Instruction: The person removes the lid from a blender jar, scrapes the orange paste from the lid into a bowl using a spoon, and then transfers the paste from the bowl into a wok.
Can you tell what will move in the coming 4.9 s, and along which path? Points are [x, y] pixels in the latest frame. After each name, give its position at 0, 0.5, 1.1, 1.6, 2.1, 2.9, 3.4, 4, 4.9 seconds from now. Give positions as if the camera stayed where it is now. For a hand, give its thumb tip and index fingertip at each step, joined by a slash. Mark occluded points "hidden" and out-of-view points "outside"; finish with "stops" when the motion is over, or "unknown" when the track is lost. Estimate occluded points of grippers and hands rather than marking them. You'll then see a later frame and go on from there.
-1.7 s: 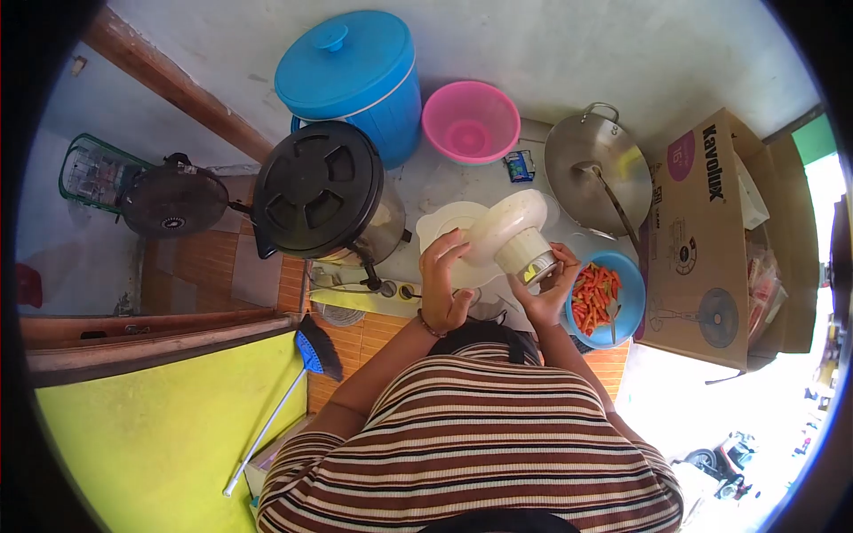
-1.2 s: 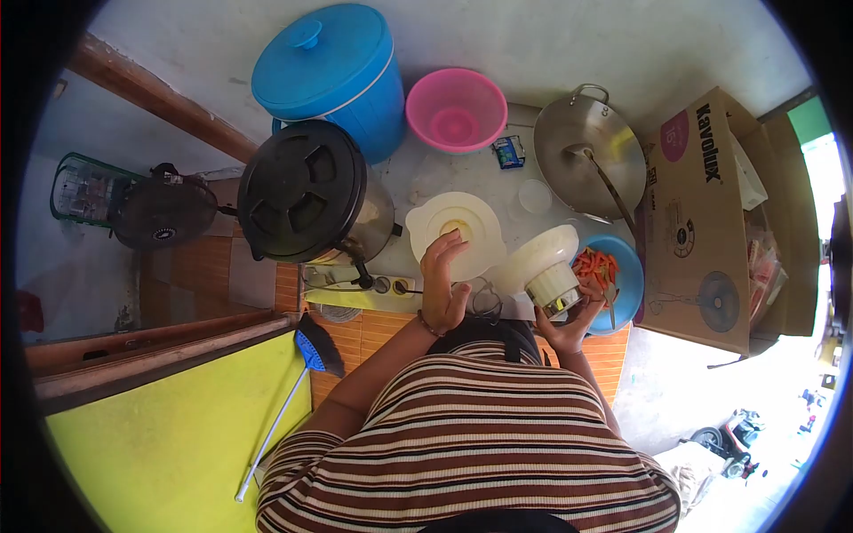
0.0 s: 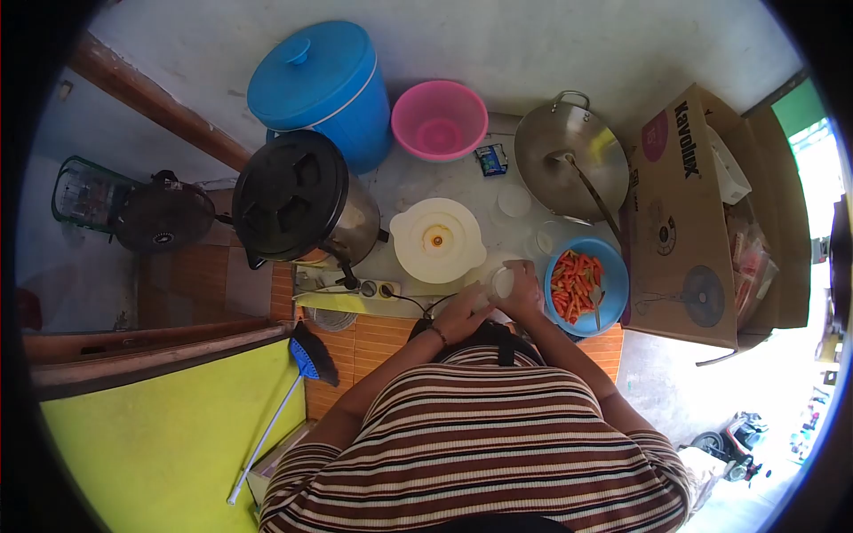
small clear plastic cup: [513, 201] [513, 201] [506, 195] [500, 190] [449, 172] [412, 173] stops
small clear plastic cup: [544, 241] [544, 241] hidden hidden [480, 182] [446, 173] stops
left hand: [491, 309]/[486, 286] [497, 292]/[495, 264] [515, 226]/[520, 186] [508, 216]/[504, 178] [459, 192]/[440, 158] [425, 192]/[403, 161] [416, 206]/[390, 181] [413, 249]/[398, 230] [500, 279]/[496, 245]
right hand: [492, 296]/[508, 264] [503, 288]/[511, 255] [538, 256]/[546, 217] [528, 230]/[533, 195] [481, 202]/[478, 166] [442, 194]/[443, 156] [457, 203]/[464, 172] [461, 238]/[461, 210] [507, 259]/[503, 243]

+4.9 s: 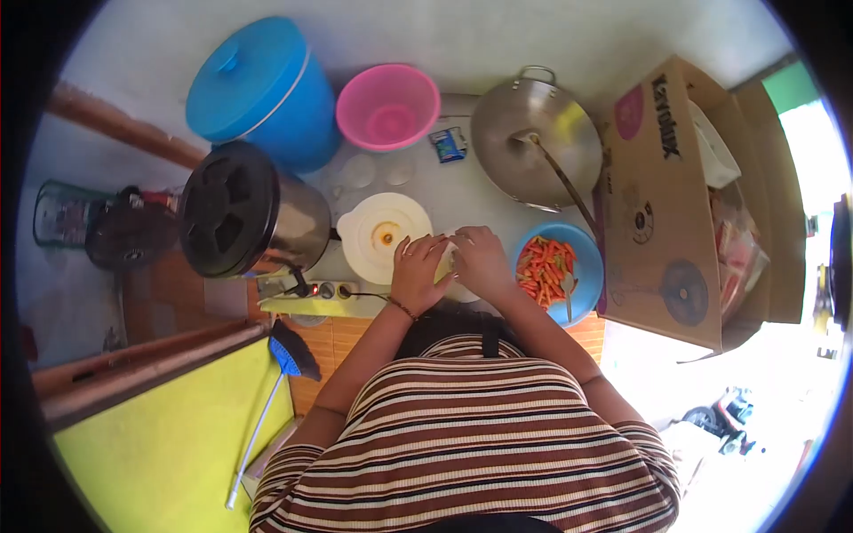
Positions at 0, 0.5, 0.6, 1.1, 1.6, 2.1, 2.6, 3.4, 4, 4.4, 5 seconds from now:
white plastic spoon: [568, 290] [577, 286] [574, 286] [577, 264] [559, 172] [523, 183] hidden hidden [440, 181] [403, 225] [390, 232]
steel wok: [534, 143] [534, 143] [534, 143] [534, 143] [537, 141] [532, 150] [512, 168] [498, 173] stops
metal ladle with dark handle: [554, 168] [554, 168] [554, 168] [554, 168] [554, 168] [554, 168] [523, 192] [524, 166] [523, 184] stops
left hand: [454, 278]/[448, 242] [541, 317]/[564, 281] [539, 317]/[563, 285] [525, 270]/[534, 233] [532, 222]/[537, 192] [522, 209]/[515, 214] [527, 245]/[505, 227] [529, 254]/[497, 245] [439, 223]/[429, 203] [410, 267]/[379, 236] [411, 282]/[403, 261]
right hand: [460, 257]/[455, 239] [562, 306]/[569, 299] [562, 314]/[567, 307] [575, 274]/[576, 270] [556, 216]/[555, 204] [536, 218]/[528, 206] [544, 224]/[544, 204] [553, 207]/[554, 201] [464, 206]/[454, 195] [439, 239]/[435, 226] [422, 247]/[424, 236]

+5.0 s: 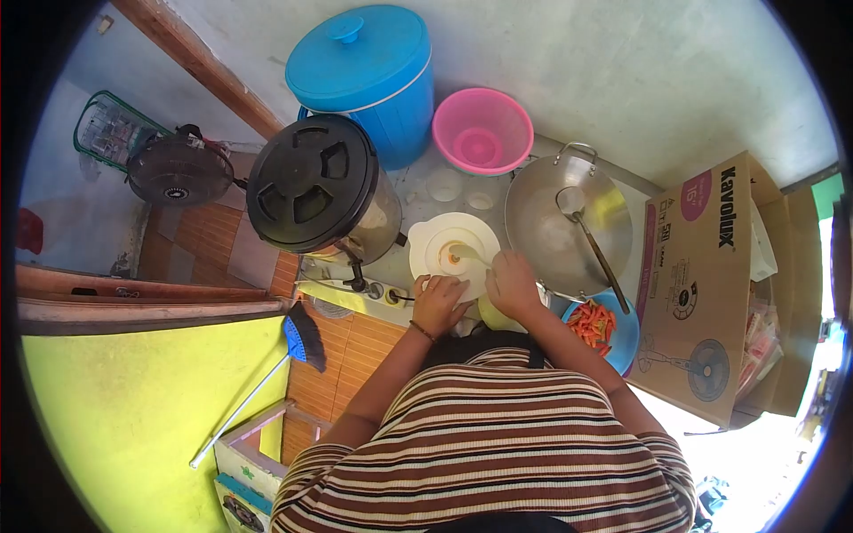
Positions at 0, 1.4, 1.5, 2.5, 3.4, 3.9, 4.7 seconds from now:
white plastic spoon: [469, 253] [493, 242] [503, 238] [481, 239] [476, 228] [477, 228] [466, 232]
left hand: [468, 306]/[468, 284] [478, 311]/[472, 289] [479, 311]/[472, 288] [440, 291]/[432, 269] [434, 291]/[431, 270] [431, 289]/[430, 269] [427, 285]/[427, 266]
right hand: [491, 275]/[496, 265] [504, 262]/[507, 252] [509, 258]/[513, 247] [511, 261]/[504, 246] [497, 246]/[493, 238] [497, 247]/[493, 239] [495, 253]/[488, 245]

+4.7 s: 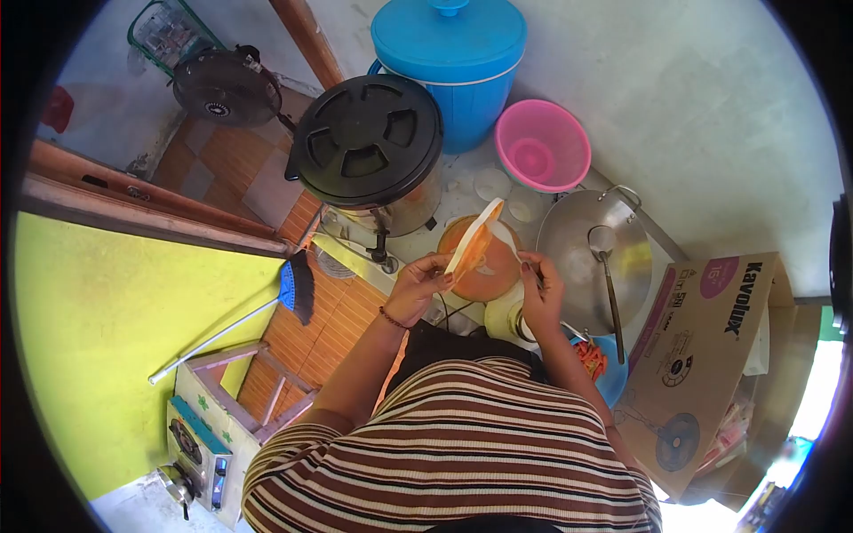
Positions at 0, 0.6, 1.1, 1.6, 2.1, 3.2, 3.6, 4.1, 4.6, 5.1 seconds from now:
white plastic spoon: [505, 239] [498, 259] [482, 286] [499, 260] [492, 268] [489, 280] [487, 289] [499, 267] [501, 269] [510, 234]
right hand: [526, 268]/[521, 258] [528, 289]/[520, 277] [518, 304]/[508, 290] [526, 290]/[519, 276] [522, 298]/[514, 282] [518, 303]/[513, 290] [514, 307]/[504, 291] [523, 291]/[518, 277] [525, 287]/[522, 276] [533, 267]/[530, 251]

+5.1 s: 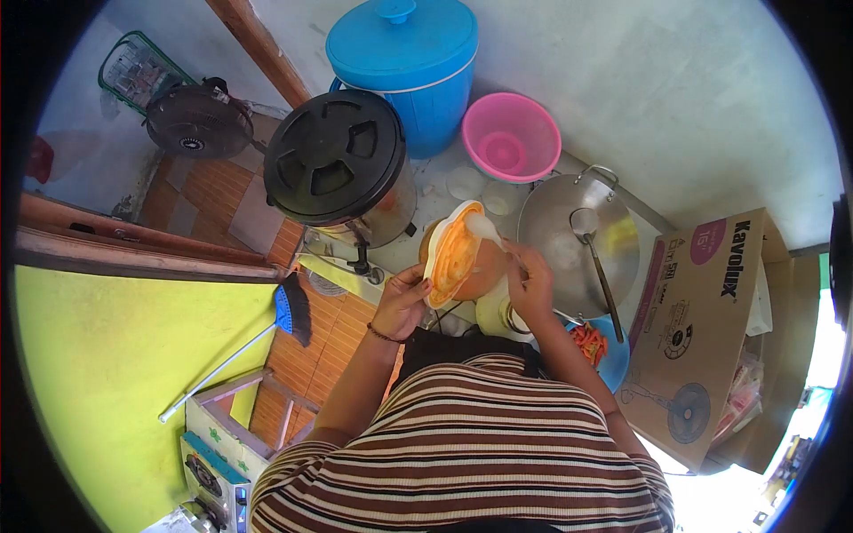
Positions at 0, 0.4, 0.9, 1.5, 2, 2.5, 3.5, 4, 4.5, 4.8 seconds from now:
white plastic spoon: [485, 229] [488, 227] [490, 241] [490, 249] [482, 248] [491, 240] [483, 247] [493, 239] stops
left hand: [425, 282]/[434, 264] [425, 284]/[435, 266] [422, 280]/[431, 263] [424, 280]/[432, 263] [427, 282]/[432, 265] [424, 281]/[434, 264] [423, 282]/[433, 265] [422, 279]/[433, 263] [414, 272]/[428, 257] [414, 268]/[430, 256]

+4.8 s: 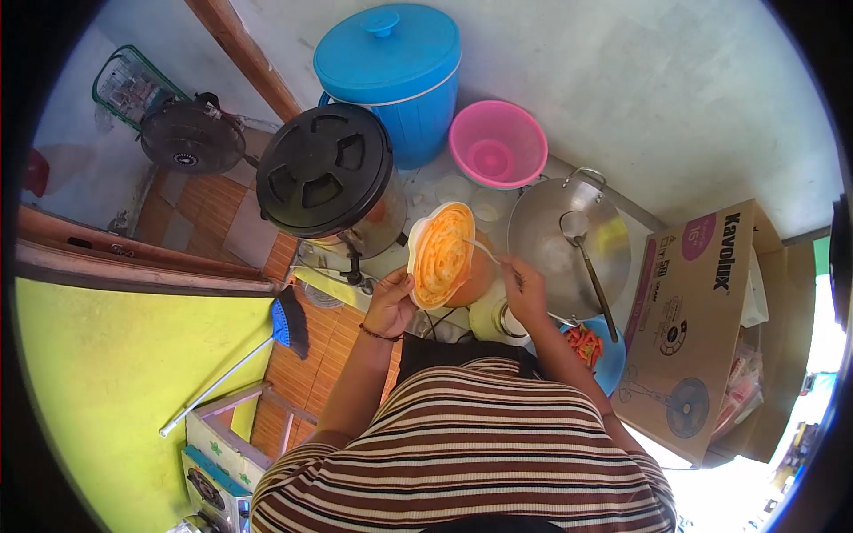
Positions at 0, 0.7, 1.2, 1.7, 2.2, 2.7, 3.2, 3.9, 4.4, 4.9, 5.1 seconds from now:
white plastic spoon: [482, 248] [488, 254] [484, 250] [480, 256] [474, 245] [460, 275] [462, 276] [461, 281] [470, 295] stops
left hand: [405, 276]/[421, 264] [404, 273]/[418, 262] [399, 271]/[417, 259] [398, 268]/[419, 259] [409, 272]/[424, 257] [418, 273]/[427, 256] [418, 272]/[428, 254] [424, 272]/[434, 252] [420, 270]/[430, 250] [412, 268]/[426, 252] [413, 269]/[427, 254]
right hand: [506, 270]/[499, 260] [510, 273]/[504, 263] [508, 273]/[502, 262] [504, 280]/[499, 268] [503, 276]/[496, 258] [492, 293]/[486, 275] [489, 294]/[482, 282] [494, 304]/[486, 287] [499, 312]/[486, 296] stops

